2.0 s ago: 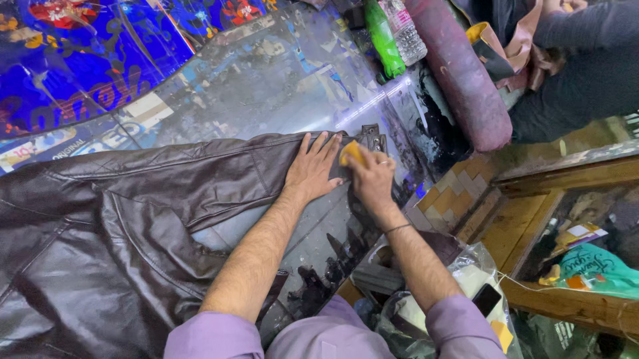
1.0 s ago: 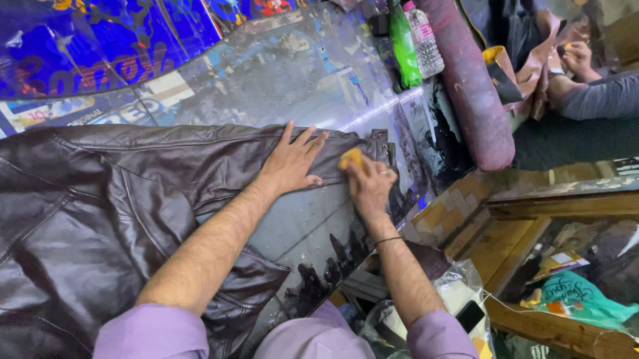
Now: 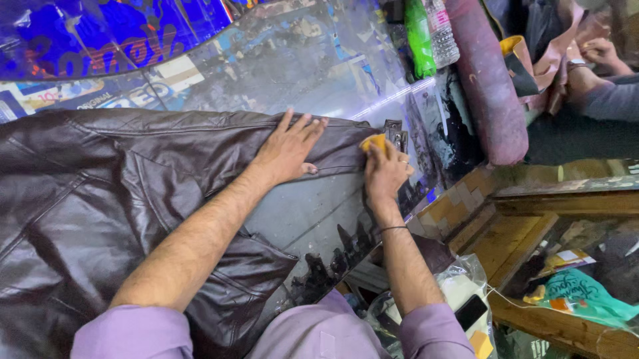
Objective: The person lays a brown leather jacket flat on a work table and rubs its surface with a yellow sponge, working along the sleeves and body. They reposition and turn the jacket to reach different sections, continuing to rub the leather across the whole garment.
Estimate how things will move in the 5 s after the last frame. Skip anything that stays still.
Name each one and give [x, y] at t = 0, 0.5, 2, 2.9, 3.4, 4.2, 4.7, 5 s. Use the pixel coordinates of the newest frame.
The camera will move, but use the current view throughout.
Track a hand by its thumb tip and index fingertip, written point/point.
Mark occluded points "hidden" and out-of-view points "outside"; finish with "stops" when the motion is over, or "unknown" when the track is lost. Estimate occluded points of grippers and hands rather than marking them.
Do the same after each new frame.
brown leather jacket: [110, 209] [101, 209] [81, 230] [69, 232] [87, 228] [101, 220] [109, 222] [125, 218]
yellow sponge: [374, 145] [358, 125] [286, 129] [289, 154] [331, 162] [307, 130] [305, 155] [300, 159]
left hand: [316, 173]/[325, 116] [307, 175]/[308, 114] [278, 174]/[271, 108] [274, 179]/[270, 108] [271, 182]/[269, 109] [266, 183]/[264, 109] [262, 181]/[258, 109] [255, 179]/[253, 108]
right hand: [356, 158]/[357, 150] [335, 134]/[338, 123] [293, 134]/[295, 121] [301, 164]/[288, 162] [342, 174]/[331, 165] [296, 152]/[290, 138] [303, 172]/[302, 158] [297, 169]/[300, 152]

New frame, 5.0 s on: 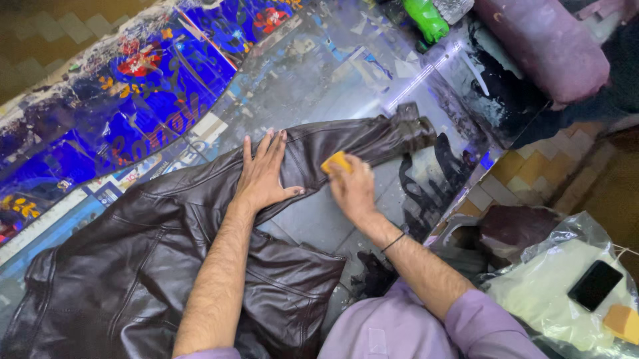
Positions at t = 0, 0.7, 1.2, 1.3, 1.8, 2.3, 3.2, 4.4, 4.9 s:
brown leather jacket: [180, 254] [213, 255] [268, 207] [268, 207] [268, 207] [252, 298] [202, 329] [153, 314] [153, 321]
yellow sponge: [336, 164] [382, 128] [485, 121] [485, 88] [469, 89] [482, 103] [413, 126] [339, 141] [344, 145]
left hand: [302, 194]/[282, 132] [287, 193]/[275, 144] [309, 189]/[276, 176] [312, 189]/[285, 177] [330, 193]/[319, 178] [338, 165]/[334, 156] [267, 224]/[246, 200] [315, 207]/[295, 148] [319, 202]/[296, 141]
right hand: [337, 173]/[335, 157] [382, 144]/[379, 133] [474, 126]/[477, 116] [476, 97]/[482, 84] [470, 96]/[471, 87] [478, 106]/[479, 95] [428, 120]/[405, 108] [327, 164]/[322, 157] [344, 159]/[339, 150]

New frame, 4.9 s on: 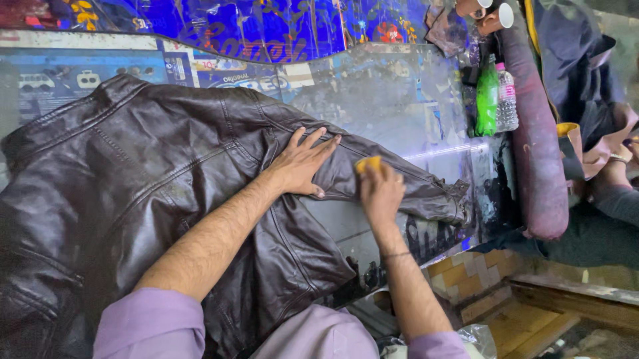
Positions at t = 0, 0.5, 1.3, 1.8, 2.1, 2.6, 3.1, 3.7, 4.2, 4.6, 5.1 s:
brown leather jacket: [195, 199] [195, 207] [192, 202] [189, 199] [181, 208] [182, 210] [183, 213] [194, 219] [224, 226] [236, 239] [256, 242]
yellow sponge: [368, 166] [366, 168] [353, 152] [309, 140] [318, 141] [304, 136] [290, 133] [307, 131] [342, 138] [277, 147] [299, 126]
left hand: [320, 198]/[338, 137] [308, 197]/[333, 139] [306, 168]/[321, 111] [307, 165]/[325, 107] [305, 156]/[321, 96] [275, 152]/[286, 82] [274, 153]/[284, 82] [273, 153]/[282, 82] [295, 157]/[273, 111] [278, 172]/[252, 108] [282, 178]/[280, 147]
right hand: [360, 177]/[361, 167] [349, 185]/[348, 175] [338, 152]/[345, 146] [312, 145]/[317, 134] [317, 143]/[325, 136] [288, 136]/[294, 127] [280, 127]/[288, 120] [293, 128]/[302, 119] [341, 146]/[344, 134] [290, 157]/[269, 150] [306, 141]/[292, 135]

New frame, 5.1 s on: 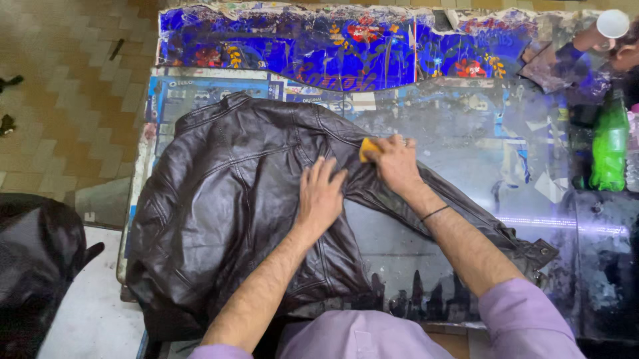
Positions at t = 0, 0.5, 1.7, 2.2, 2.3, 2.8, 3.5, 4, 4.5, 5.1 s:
yellow sponge: [369, 150] [351, 180] [395, 197] [377, 183] [354, 191] [354, 194] [353, 182] [342, 156] [412, 213] [514, 242]
left hand: [342, 190]/[344, 162] [319, 196]/[331, 181] [341, 199]/[346, 187] [340, 203]/[346, 192] [341, 202]/[347, 191] [341, 201]/[346, 190] [329, 210]/[332, 198] [324, 209]/[327, 197] [326, 207]/[329, 193] [318, 192]/[324, 171]
right hand: [373, 164]/[362, 157] [362, 188]/[348, 182] [395, 214]/[394, 200] [375, 202]/[368, 189] [370, 203]/[360, 192] [374, 210]/[363, 197] [359, 199]/[354, 184] [351, 169]/[345, 159] [405, 233]/[403, 220] [501, 237]/[515, 234]

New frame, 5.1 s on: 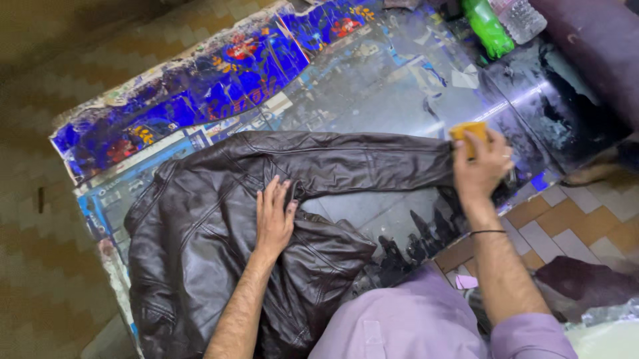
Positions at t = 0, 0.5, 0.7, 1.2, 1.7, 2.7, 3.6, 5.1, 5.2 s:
brown leather jacket: [245, 229] [245, 224] [252, 223] [212, 141] [219, 218] [261, 222] [253, 234] [282, 220] [281, 223]
yellow sponge: [468, 137] [543, 131] [546, 132] [546, 132] [546, 132] [546, 132] [546, 132] [547, 99] [549, 72]
left hand: [294, 201]/[287, 181] [243, 128]/[244, 160] [245, 135]/[246, 150] outside [213, 296]/[225, 298] [322, 211]/[330, 196] [361, 222]/[338, 200] [467, 169]/[460, 134] [452, 180]/[448, 146]
right hand: [459, 139]/[466, 130] [519, 127]/[531, 122] [469, 153]/[483, 140] [455, 105]/[452, 98] [490, 142]/[484, 134] [406, 213]/[391, 195] [477, 172]/[480, 144] [538, 101]/[534, 95] [542, 81]/[538, 76]

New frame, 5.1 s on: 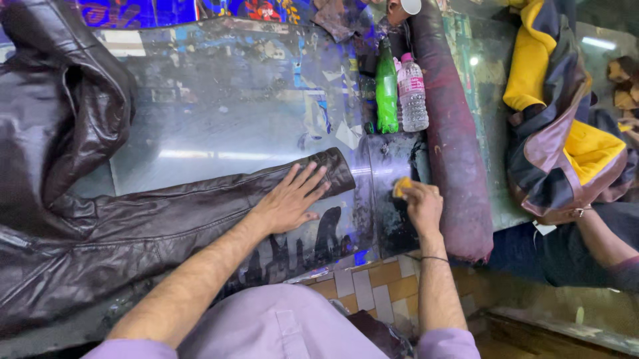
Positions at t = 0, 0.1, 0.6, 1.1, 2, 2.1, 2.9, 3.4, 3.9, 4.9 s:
brown leather jacket: [70, 189] [64, 193] [24, 188] [49, 184] [71, 175] [72, 173] [71, 171] [72, 169] [69, 172] [67, 173]
yellow sponge: [403, 187] [414, 167] [398, 186] [321, 178] [293, 175] [319, 171] [291, 181] [300, 188] [248, 187] [225, 189]
left hand: [318, 217]/[328, 182] [301, 223]/[312, 189] [259, 230]/[265, 198] [285, 213]/[283, 172] [263, 226]/[264, 182] [264, 225]/[265, 179] [246, 234]/[246, 182] [235, 232]/[242, 186] [214, 242]/[207, 186] [180, 253]/[179, 197]
right hand: [400, 184]/[400, 178] [410, 170]/[409, 164] [387, 186]/[397, 176] [323, 191]/[316, 177] [304, 179]/[304, 170] [324, 177]/[320, 168] [295, 184]/[298, 178] [306, 191]/[306, 186] [260, 196]/[260, 189] [243, 206]/[238, 199]

